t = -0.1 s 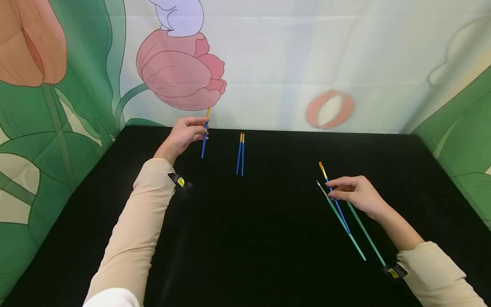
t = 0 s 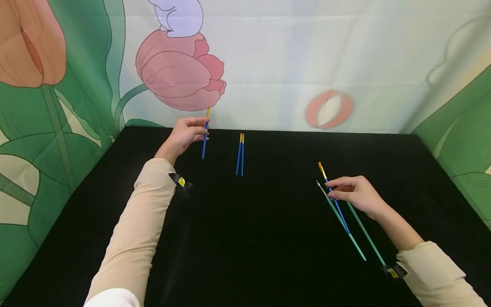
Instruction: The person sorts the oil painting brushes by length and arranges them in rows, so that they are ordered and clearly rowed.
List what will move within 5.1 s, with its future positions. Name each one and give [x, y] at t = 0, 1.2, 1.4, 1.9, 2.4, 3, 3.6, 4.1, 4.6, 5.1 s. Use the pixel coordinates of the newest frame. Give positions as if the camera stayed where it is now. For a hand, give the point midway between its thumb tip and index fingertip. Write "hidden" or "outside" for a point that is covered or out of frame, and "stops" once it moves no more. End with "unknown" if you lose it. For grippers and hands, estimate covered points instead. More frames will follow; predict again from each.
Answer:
short blue paintbrush: [206, 134] [223, 144] [224, 145] [228, 149] [230, 154] [233, 154] stops
short blue paintbrush: [335, 198] [333, 193] [334, 193] [331, 192] [330, 190] [323, 187] [311, 175] [299, 166] [292, 162] [282, 159]
left hand: [212, 127] [227, 138] [228, 139] [231, 144] [234, 148] [237, 148] [237, 151] stops
right hand: [322, 187] [321, 181] [322, 180] [320, 180] [318, 180] [312, 177] [302, 165] [292, 157] [285, 153] [276, 151]

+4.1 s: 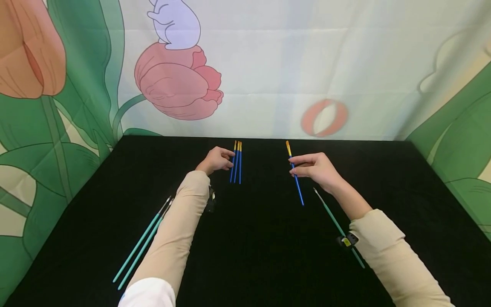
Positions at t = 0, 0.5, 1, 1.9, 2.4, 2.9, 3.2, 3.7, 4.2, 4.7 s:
short blue paintbrush: [295, 173] [288, 169] [278, 166] [264, 160] [257, 160] [251, 159] [248, 161] [246, 161] [243, 163] [242, 163]
right hand: [288, 164] [281, 160] [273, 158] [260, 154] [254, 153] [249, 153] stops

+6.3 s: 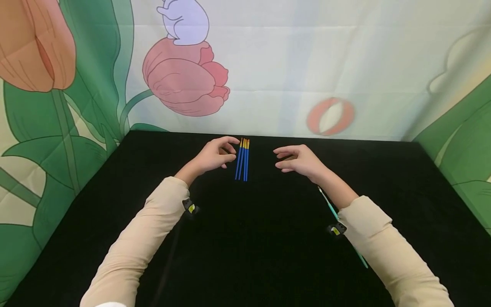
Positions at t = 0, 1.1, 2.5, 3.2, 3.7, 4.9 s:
left hand: [238, 150] [222, 168] [189, 190] [177, 199] [167, 209] [165, 215]
right hand: [273, 159] [293, 180] [336, 200] [344, 207] [346, 212] [347, 219]

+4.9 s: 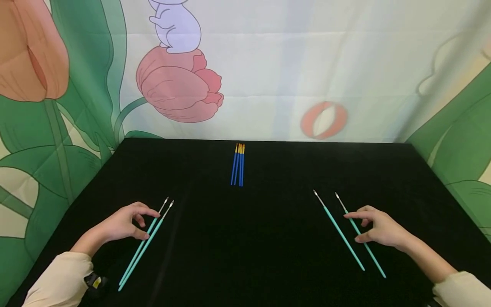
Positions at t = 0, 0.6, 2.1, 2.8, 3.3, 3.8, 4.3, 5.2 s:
long teal paintbrush: [144, 240] [141, 240] [159, 223] [178, 220] [193, 221] [203, 222] [209, 227] [212, 229]
long teal paintbrush: [361, 235] [362, 234] [364, 232] [362, 228] [360, 227] [357, 226] [356, 225] [344, 222]
left hand: [160, 221] [159, 221] [175, 206] [191, 203] [204, 203] [213, 205] [218, 209] [220, 212]
right hand: [343, 220] [346, 220] [350, 218] [348, 214] [346, 214] [344, 213] [343, 213] [332, 209]

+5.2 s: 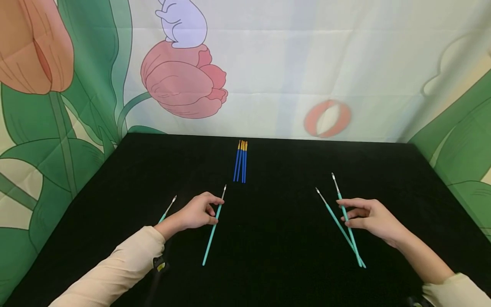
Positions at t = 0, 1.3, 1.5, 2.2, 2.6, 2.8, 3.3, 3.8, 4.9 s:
long teal paintbrush: [347, 220] [303, 220] [297, 221] [280, 222] [270, 224] [266, 224] [255, 221] [244, 223] [231, 223]
right hand: [334, 207] [293, 206] [288, 208] [272, 208] [264, 209] [261, 208] [252, 206] [242, 206] [232, 209]

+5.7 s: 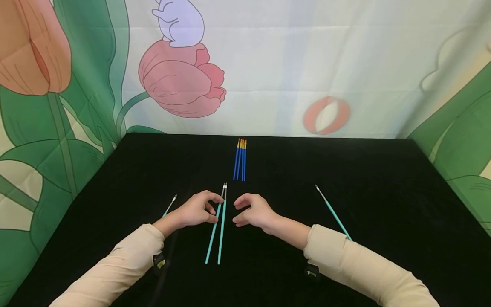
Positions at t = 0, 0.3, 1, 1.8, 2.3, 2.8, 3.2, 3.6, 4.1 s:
long teal paintbrush: [163, 216] [163, 216] [163, 216] [163, 216] [163, 216] [163, 216] [163, 216] [151, 240] [147, 237]
left hand: [223, 207] [221, 203] [213, 199] [195, 201] [181, 206] [172, 211] [167, 213] [171, 217] [166, 216]
right hand: [236, 207] [246, 203] [265, 197] [293, 200] [312, 202] [324, 204] [327, 207] [325, 210] [330, 209]

